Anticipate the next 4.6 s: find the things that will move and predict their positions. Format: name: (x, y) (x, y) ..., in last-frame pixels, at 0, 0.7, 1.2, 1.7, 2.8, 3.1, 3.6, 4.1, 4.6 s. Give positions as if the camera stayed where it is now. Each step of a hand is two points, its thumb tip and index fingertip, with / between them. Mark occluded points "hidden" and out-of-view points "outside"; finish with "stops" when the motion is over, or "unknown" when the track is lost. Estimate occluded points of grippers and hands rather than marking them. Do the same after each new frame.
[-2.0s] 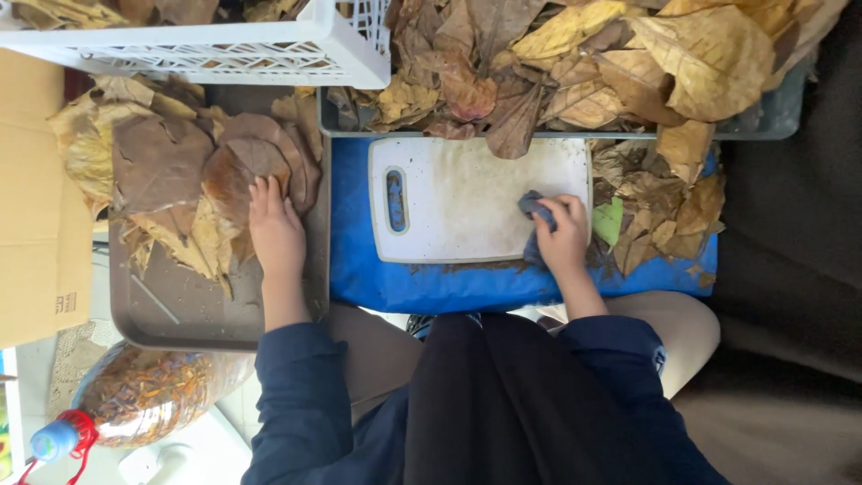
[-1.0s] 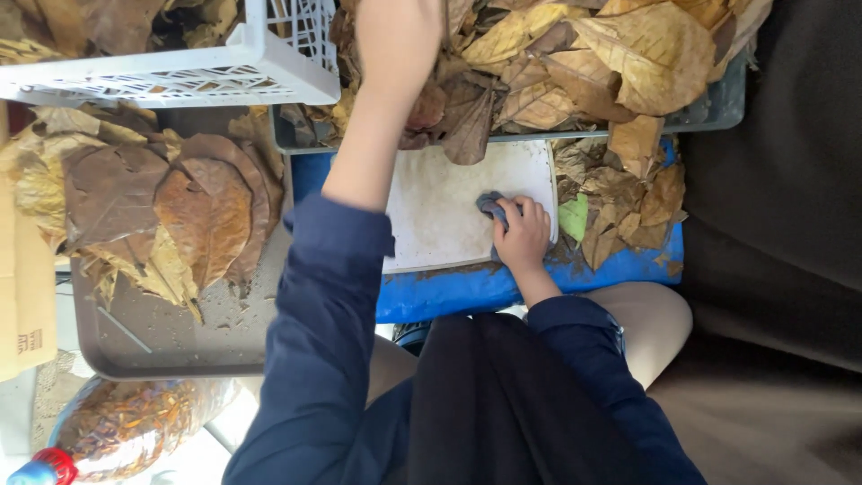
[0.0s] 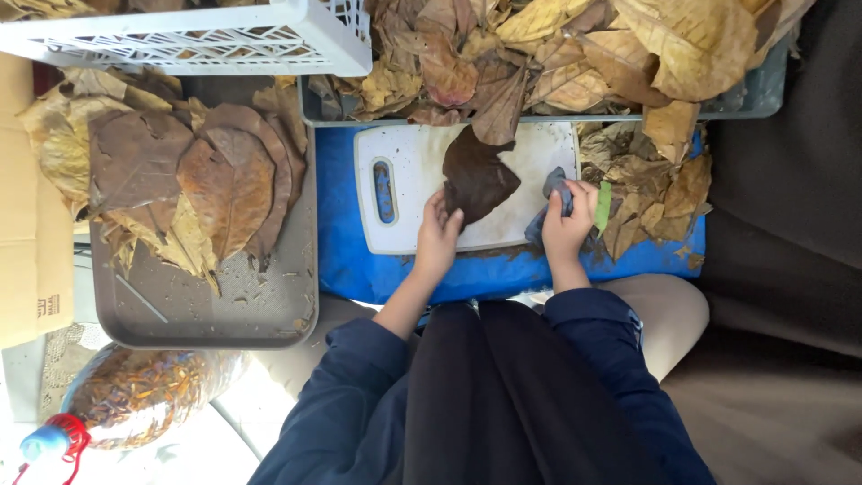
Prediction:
blue-grey cloth: (556, 193) (494, 172) (479, 169) (468, 213) (521, 165) (599, 183) (576, 186) (489, 156) (480, 210)
left hand: (456, 215)/(442, 194) (493, 276)/(493, 242) (485, 269)/(491, 244) (481, 266)/(490, 242) (494, 233)/(487, 221) (485, 212)/(483, 211) (478, 239)/(459, 213) (493, 267)/(489, 234) (492, 268)/(496, 241)
right hand: (557, 191)/(562, 182) (473, 164)/(475, 158) (484, 176)/(482, 167) (477, 208)/(466, 203) (520, 147)/(523, 132) (597, 179)/(606, 171) (574, 183)/(582, 173) (499, 157)/(497, 149) (488, 208)/(476, 200)

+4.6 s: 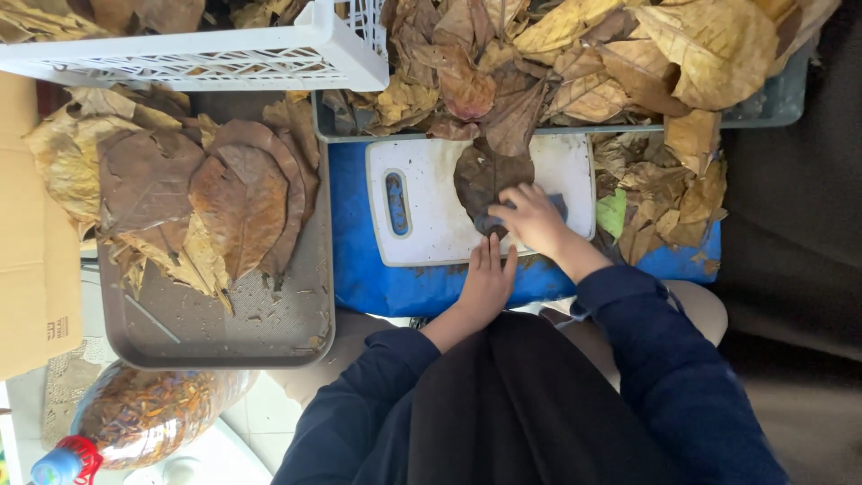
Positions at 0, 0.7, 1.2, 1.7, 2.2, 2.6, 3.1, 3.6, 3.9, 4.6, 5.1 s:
blue-grey cloth: (496, 217) (485, 203) (487, 217) (480, 150) (518, 169) (487, 225) (493, 172) (487, 207) (483, 228) (565, 210) (593, 206)
dark brown broad leaf: (490, 181) (480, 185) (484, 181) (486, 193) (489, 188) (488, 181) (483, 188) (486, 188) (489, 179) (494, 173) (470, 228)
left hand: (509, 276)/(514, 249) (504, 272)/(510, 252) (505, 272)/(511, 251) (504, 271)/(511, 251) (503, 271)/(512, 251) (503, 270)/(511, 250) (502, 269)/(511, 250) (502, 269)/(512, 250) (502, 268)/(511, 250) (514, 220)/(509, 210) (421, 265)/(424, 254)
right hand: (504, 215)/(492, 208) (497, 201)/(485, 191) (498, 210)/(486, 202) (482, 178)/(473, 164) (489, 164)/(479, 154) (500, 217)/(487, 211) (496, 170)/(508, 172) (481, 162)/(480, 156) (496, 221)/(481, 211) (560, 208)/(569, 195) (595, 205)/(598, 198)

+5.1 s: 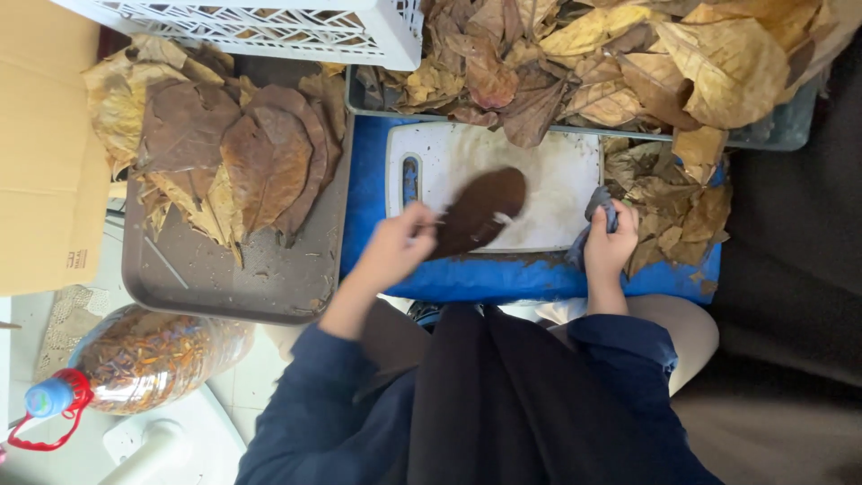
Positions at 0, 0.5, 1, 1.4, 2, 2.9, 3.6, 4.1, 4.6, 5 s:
blue-grey cloth: (599, 210) (595, 207) (564, 202) (562, 200) (596, 198) (542, 197) (505, 172) (510, 172) (482, 152) (485, 210)
dark brown broad leaf: (480, 212) (289, 151) stops
tan-brown teardrop leaf: hidden hidden outside (583, 15) (618, 68) (507, 172) (494, 172) (489, 175) (488, 184) (497, 166)
left hand: (428, 237)/(433, 228) (247, 187)/(244, 185) (532, 27)/(525, 23) outside (560, 102)/(555, 104) (499, 252)/(502, 237) (498, 260)/(494, 251) (488, 256)/(489, 254) stops
right hand: (601, 210)/(605, 203) (595, 208)/(600, 201) (563, 203)/(568, 195) (561, 198)/(566, 191) (596, 197)/(603, 190) (545, 209)/(548, 191) (510, 178)/(513, 169) (504, 136)/(510, 137) (490, 156)/(488, 148) (493, 204)/(487, 194)

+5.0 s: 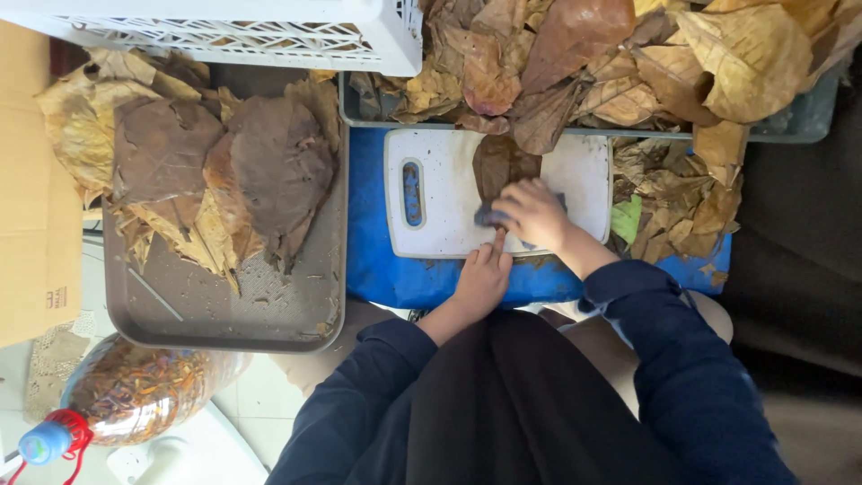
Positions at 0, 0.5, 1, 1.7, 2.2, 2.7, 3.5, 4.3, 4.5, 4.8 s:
blue-grey cloth: (493, 217) (523, 172) (517, 168) (532, 165) (608, 204) (613, 200) (537, 175) (505, 179) (497, 204) (517, 166)
tan-brown teardrop leaf: (505, 172) (501, 181) (503, 184) (509, 180) (512, 165) (540, 185) (520, 185) (503, 183) (513, 172) (507, 184)
left hand: (503, 262)/(502, 265) (502, 264)/(500, 263) (503, 263)/(501, 263) (503, 261)/(502, 260) (517, 210)/(514, 206) (507, 208)/(497, 201) (515, 274)/(521, 239) (512, 268)/(519, 240) stops
right hand: (501, 210)/(495, 200) (503, 152)/(507, 144) (494, 154)/(496, 148) (519, 140)/(518, 127) (607, 203)/(611, 198) (616, 200)/(612, 197) (539, 149)/(545, 150) (514, 180)/(511, 171) (509, 200)/(496, 193) (511, 181)/(501, 169)

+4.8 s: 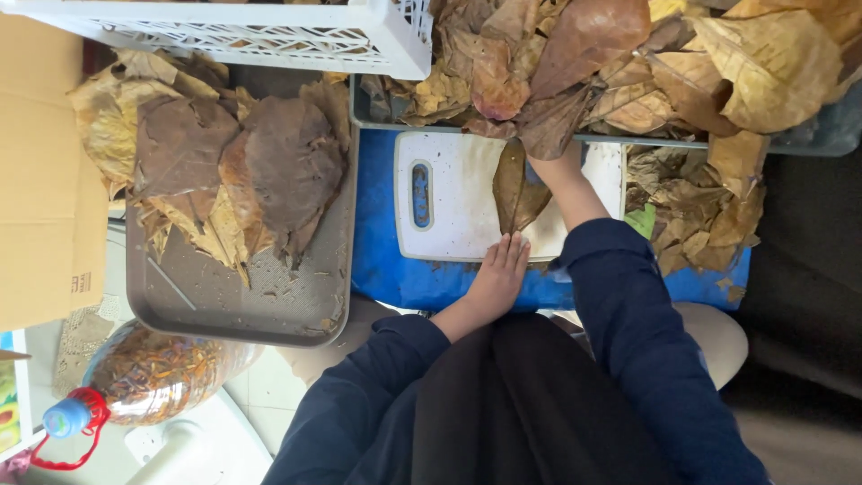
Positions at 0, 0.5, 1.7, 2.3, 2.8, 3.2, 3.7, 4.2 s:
blue-grey cloth: (531, 171) (553, 181) (560, 218) (549, 218) (547, 215) (547, 215) (549, 214) (608, 198)
tan-brown teardrop leaf: (519, 189) (521, 186) (527, 176) (470, 179) (275, 153) stops
glossy reddish-brown leaf: (589, 40) (589, 40) (589, 40) (589, 40) (589, 40) (589, 40) (569, 134) (553, 214)
left hand: (518, 272)/(528, 245) (519, 273)/(529, 245) (529, 232)/(522, 225) (447, 216)/(446, 214) (241, 212)/(244, 213) (467, 154)/(458, 152) (592, 18)/(576, 22) (528, 234)/(520, 233)
right hand: (524, 185)/(514, 173) (544, 173)/(543, 167) (569, 218)/(560, 211) (565, 222)/(549, 213) (564, 222)/(546, 212) (563, 222)/(548, 211) (567, 222)/(550, 209) (613, 210)/(613, 193)

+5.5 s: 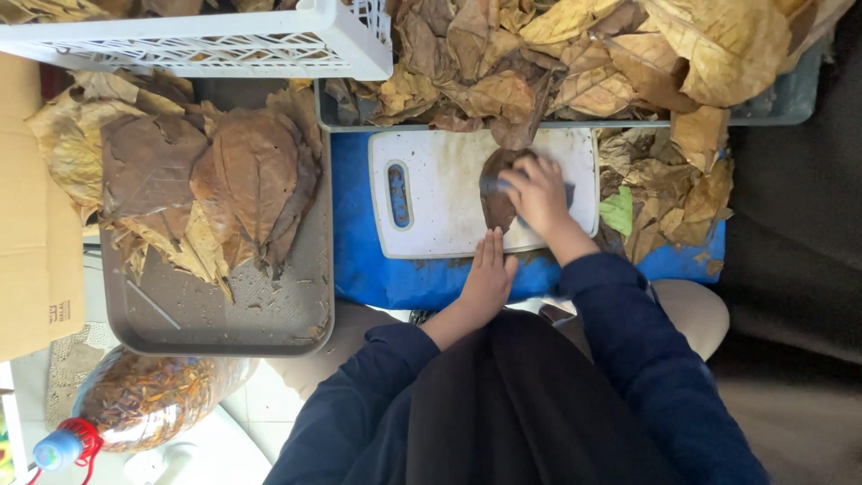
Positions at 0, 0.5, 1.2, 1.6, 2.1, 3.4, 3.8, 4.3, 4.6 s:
blue-grey cloth: (506, 182) (499, 216) (584, 175) (603, 183) (596, 181) (495, 150) (490, 164) (488, 201) (496, 164)
glossy reddish-brown leaf: (500, 186) (508, 178) (499, 167) (499, 169) (490, 169) (485, 177) (484, 181) (491, 164) (487, 184)
left hand: (511, 273)/(504, 264) (512, 272)/(504, 263) (512, 202)/(508, 202) (504, 204)/(497, 200) (471, 201)/(463, 182) (503, 247)/(490, 208) (501, 251)/(490, 218) (505, 265)/(495, 225) (512, 270)/(498, 227)
right hand: (507, 189)/(504, 176) (510, 214)/(504, 202) (580, 175)/(590, 163) (601, 180)/(610, 169) (591, 179)/(600, 167) (488, 141)/(500, 150) (476, 139)/(475, 130) (496, 195)/(486, 185) (487, 156)/(485, 143)

